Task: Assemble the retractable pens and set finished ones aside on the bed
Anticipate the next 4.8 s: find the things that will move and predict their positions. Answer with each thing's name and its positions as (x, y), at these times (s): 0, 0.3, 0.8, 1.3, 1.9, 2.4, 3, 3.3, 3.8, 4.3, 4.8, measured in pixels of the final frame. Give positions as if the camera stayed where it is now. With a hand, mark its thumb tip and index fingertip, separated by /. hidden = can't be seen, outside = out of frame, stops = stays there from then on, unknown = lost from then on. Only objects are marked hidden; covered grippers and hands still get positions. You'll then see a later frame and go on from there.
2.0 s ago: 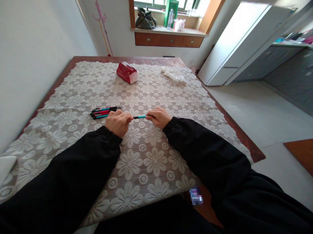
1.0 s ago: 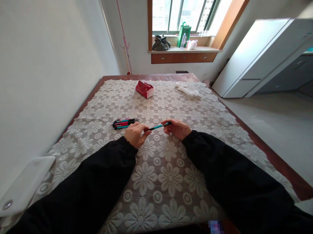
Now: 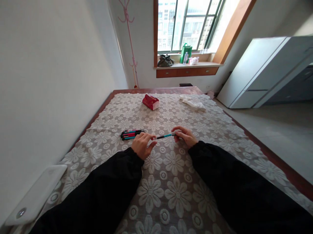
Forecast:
teal and black retractable pen: (166, 136) (182, 126) (183, 126) stops
red retractable pen barrel: hidden hidden (137, 134) (153, 132) (161, 143) stops
black pen grip section: hidden hidden hidden (144, 129) (153, 143) stops
left hand: (155, 142)/(155, 139) (138, 136)/(141, 132) (136, 136)/(139, 135) (150, 132)/(147, 129) (154, 143)/(151, 147) (155, 142)/(152, 145) (156, 144)/(154, 144) (157, 146)/(155, 142) (157, 145)/(156, 144) (157, 145)/(154, 147) (156, 145)/(159, 144)
right hand: (175, 132)/(172, 132) (188, 128)/(184, 124) (191, 127)/(187, 124) (171, 135)/(168, 129) (167, 143)/(169, 146) (165, 142)/(165, 142) (165, 143)/(165, 143) stops

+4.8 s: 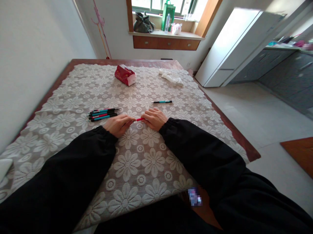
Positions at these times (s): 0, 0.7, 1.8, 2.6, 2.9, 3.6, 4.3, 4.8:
red retractable pen barrel: (139, 120) (145, 119) (145, 121) (146, 120) stops

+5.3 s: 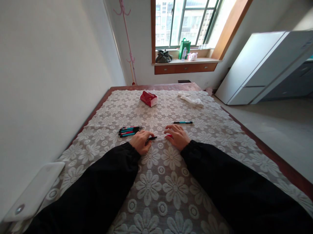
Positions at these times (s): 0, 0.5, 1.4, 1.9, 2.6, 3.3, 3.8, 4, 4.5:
right hand: (165, 136)/(164, 135) (169, 141)/(166, 141) (170, 138)/(168, 139) (167, 137)/(166, 138) (163, 140)/(163, 141) (168, 135)/(167, 136) (168, 135)/(166, 136) (167, 135)/(166, 136) (162, 140)/(163, 141)

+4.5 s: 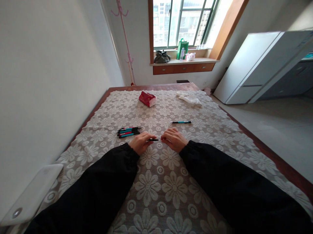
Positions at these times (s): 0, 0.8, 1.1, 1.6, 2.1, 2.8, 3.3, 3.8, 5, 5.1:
right hand: (161, 140)/(162, 141) (162, 138)/(162, 137) (167, 137)/(163, 136) (164, 138)/(163, 139) stops

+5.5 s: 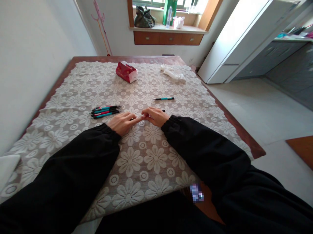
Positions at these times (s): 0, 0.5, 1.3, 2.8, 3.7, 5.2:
red retractable pen barrel: (149, 115) (150, 116) (152, 114) (147, 115) (146, 115) (143, 118)
left hand: (131, 121)/(143, 119) (129, 122)/(143, 120) (126, 119)/(141, 115) (126, 119)/(141, 115) (126, 120)/(140, 116) (139, 120)/(138, 118)
right hand: (143, 117)/(141, 116) (144, 119)/(140, 115) (151, 115)/(147, 113) (144, 117)/(143, 117) (144, 117)/(142, 116) (142, 120)/(140, 118)

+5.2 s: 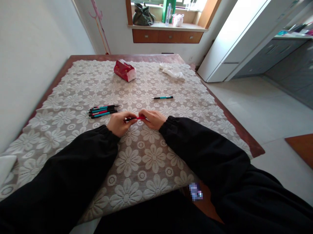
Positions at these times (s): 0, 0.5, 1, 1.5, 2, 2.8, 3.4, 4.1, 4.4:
left hand: (137, 119)/(136, 118) (137, 120)/(136, 118) (136, 119)/(136, 118) (136, 120)/(135, 119) (135, 118)/(134, 120) (137, 120)/(135, 119) (135, 118)/(135, 118) stops

